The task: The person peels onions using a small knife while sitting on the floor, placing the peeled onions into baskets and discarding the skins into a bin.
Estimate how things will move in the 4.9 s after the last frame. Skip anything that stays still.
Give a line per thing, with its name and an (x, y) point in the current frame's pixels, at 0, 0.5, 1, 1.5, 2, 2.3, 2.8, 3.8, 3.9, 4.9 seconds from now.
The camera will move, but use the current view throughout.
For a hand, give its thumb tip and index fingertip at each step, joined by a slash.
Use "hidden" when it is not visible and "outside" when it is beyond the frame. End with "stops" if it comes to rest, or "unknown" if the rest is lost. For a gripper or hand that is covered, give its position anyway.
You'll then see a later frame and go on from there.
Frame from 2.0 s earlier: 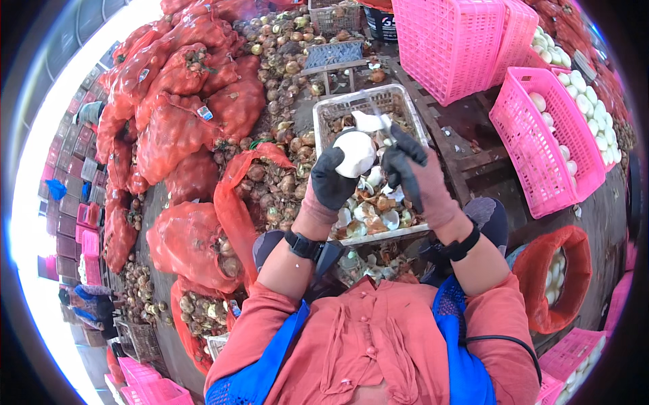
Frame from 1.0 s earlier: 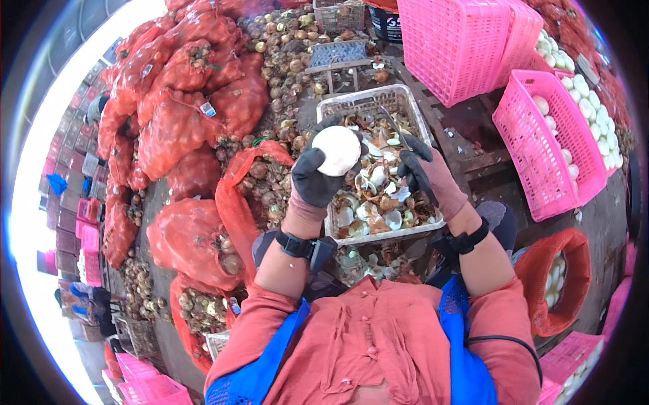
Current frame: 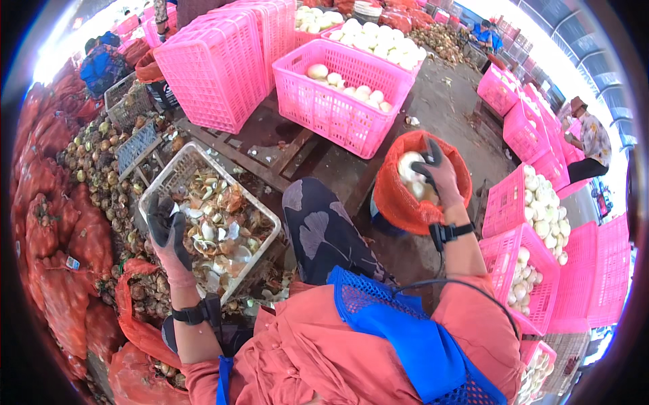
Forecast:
small knife: (216, 153) (238, 129) (189, 224) (197, 225) (206, 226) (214, 231) (215, 239) (199, 167) (197, 169) (196, 227)
large onion: hidden hidden hidden hidden hidden (168, 310) (171, 308) (187, 201) (187, 203) (152, 226)
left hand: (174, 217)/(155, 197) (113, 252)/(95, 237) (209, 388)/(202, 389) (206, 351)/(204, 353) (191, 326)/(187, 329) (172, 308)/(169, 310) (185, 310)/(174, 324) (198, 214)/(173, 192) (198, 213)/(174, 194) (157, 243)/(138, 209)
right hand: (413, 167)/(427, 140) (261, 175)/(248, 149) (216, 236)/(210, 232) (221, 239)/(216, 234) (225, 242)/(218, 233) (231, 246)/(224, 235) (230, 252)/(223, 240) (203, 194)/(205, 205) (204, 197)/(206, 206) (220, 236)/(218, 221)

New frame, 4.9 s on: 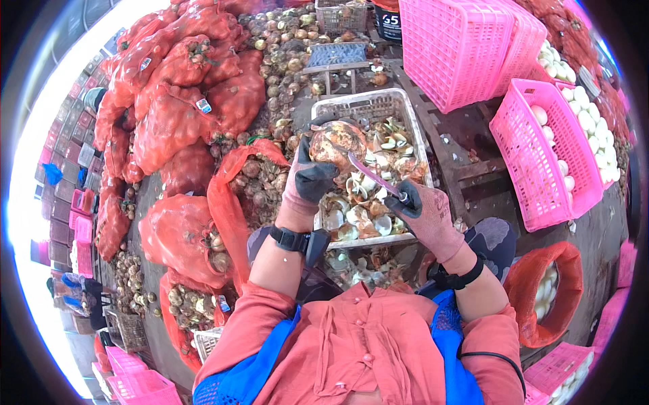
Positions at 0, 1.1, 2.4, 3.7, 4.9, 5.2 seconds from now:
small knife: (375, 177) (371, 188) (377, 187) (383, 199) (398, 166) (440, 137)
large onion: (337, 146) (328, 157) (338, 169) (336, 194) (368, 177) (360, 177)
left hand: (332, 167)/(331, 117) (329, 195)/(321, 122) (344, 181)/(334, 141) (312, 195)/(345, 169) (361, 183)/(370, 154) (342, 191)/(365, 152)
right hand: (390, 204)/(399, 189) (388, 213)/(399, 205) (390, 210)/(392, 200) (400, 211)/(403, 198) (400, 186)/(393, 177) (445, 155)/(436, 169)

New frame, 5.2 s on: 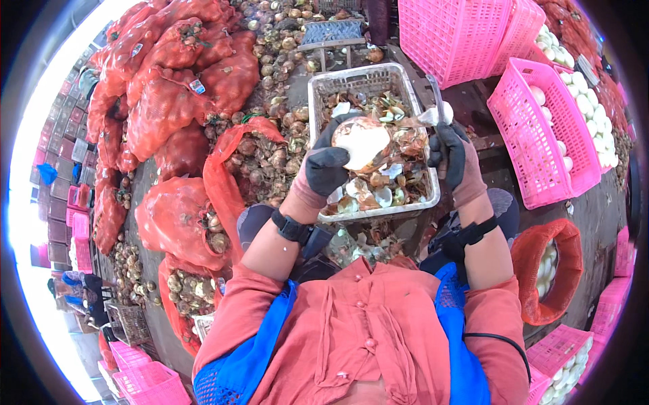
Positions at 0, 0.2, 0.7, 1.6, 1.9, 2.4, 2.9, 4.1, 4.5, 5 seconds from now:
small knife: (439, 106) (406, 120) (363, 139) (365, 138) (354, 150) (390, 116) (383, 113) (373, 129) (378, 106) (376, 112)
large onion: (360, 144) (349, 132) (359, 142) (352, 140) (357, 147) (365, 169) (342, 137) (355, 144) (366, 137) (361, 143)
left hand: (343, 157)/(364, 119) (334, 142)/(349, 107) (357, 153)/(352, 119) (349, 147)/(344, 110) (358, 157)/(354, 124) (363, 186)/(371, 141) (327, 156)/(338, 107) (342, 160)/(353, 111) (343, 143)/(355, 106) (357, 143)/(365, 117)
right hand: (445, 124)/(436, 138) (415, 140)/(408, 134) (393, 168)/(391, 119) (390, 166)/(392, 122) (384, 173)/(380, 132) (403, 148)/(395, 136) (394, 152)/(389, 128) (392, 166)/(387, 131) (394, 148)/(388, 124) (393, 150)/(386, 131)

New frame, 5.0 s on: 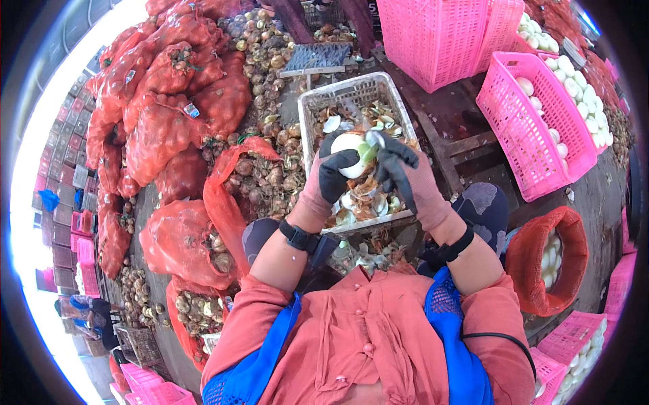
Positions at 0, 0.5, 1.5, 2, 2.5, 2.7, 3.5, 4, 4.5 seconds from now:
small knife: (363, 124) (348, 143) hidden hidden hidden (359, 157) (346, 140) (380, 130) (396, 112)
large onion: (352, 155) (335, 143) (360, 145) (344, 157) (330, 148) (343, 153) (358, 166) (356, 166) (369, 170)
left hand: (348, 155)/(354, 130) (329, 148)/(335, 119) (368, 149)/(352, 120) (350, 161)/(350, 133) (331, 157)/(328, 121) (348, 165)/(341, 125) (351, 165)/(367, 144) (362, 190)/(357, 139) (370, 201)/(362, 132)
right hand: (383, 159)/(375, 141) (379, 172)/(382, 124) (392, 152)/(388, 145) (392, 148)/(382, 147) (392, 161)/(383, 134) (392, 176)/(381, 133) (380, 172)/(370, 147) (391, 150)/(382, 143) (388, 152)/(382, 127)

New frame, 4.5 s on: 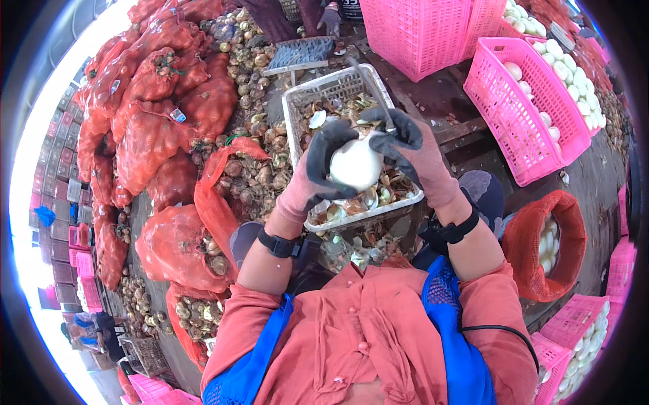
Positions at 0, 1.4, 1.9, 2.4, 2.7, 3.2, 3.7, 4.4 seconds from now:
small knife: (380, 103) (328, 139) (344, 112) (392, 82) (375, 110) (318, 149) (366, 123) (478, 93)
large onion: (356, 164) (325, 144) (324, 147) (334, 152) (315, 139) (314, 137) (300, 137) (474, 133)
left hand: (358, 195)/(347, 125) (320, 153)/(318, 112) (309, 158)/(327, 114) (310, 142)/(340, 128) (282, 131)/(321, 120) (288, 140)/(314, 119) (276, 138)/(300, 114) (325, 135)/(298, 99)
right hand: (374, 144)/(367, 119) (365, 171)/(350, 131) (370, 157)/(363, 122) (399, 126)/(400, 98) (395, 145)/(392, 117) (356, 171)/(348, 130) (371, 144)/(368, 138) (498, 140)/(474, 124)

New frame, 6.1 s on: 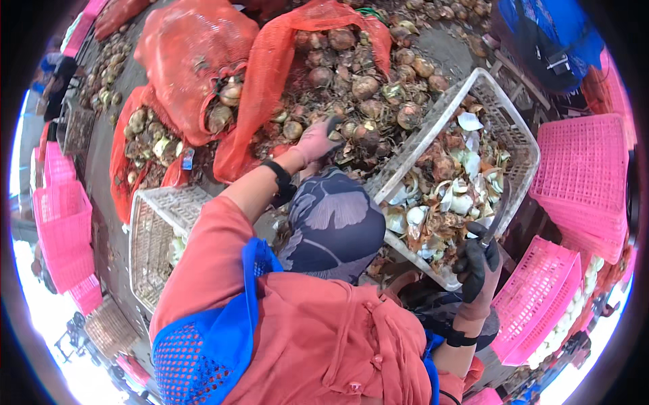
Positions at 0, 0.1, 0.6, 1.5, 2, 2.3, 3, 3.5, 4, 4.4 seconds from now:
small knife: (499, 215) (486, 213) (477, 222) (509, 250) (494, 258) (491, 263) (490, 238) (482, 248) (491, 275) (507, 259)
dark brown onion: (365, 136) (366, 138) (380, 117) (511, 205) (525, 234) (524, 240) (509, 231) (494, 223) (496, 239) (492, 236)
left hand: (339, 145)/(336, 124) (362, 147)/(366, 124) (380, 99)/(394, 106) (513, 184)/(522, 190) (509, 259)/(540, 205) (512, 262)/(540, 208) (514, 227)/(516, 217) (485, 236)/(504, 206) (488, 242)/(498, 241) (499, 241)/(502, 242)
right hand: (473, 243)/(471, 230) (463, 245)/(465, 228) (455, 255)/(462, 235) (484, 285)/(495, 273) (478, 293)/(492, 284) (477, 297)/(491, 289) (472, 273)/(493, 260) (469, 276)/(487, 265) (483, 290)/(467, 292) (490, 290)/(498, 259)

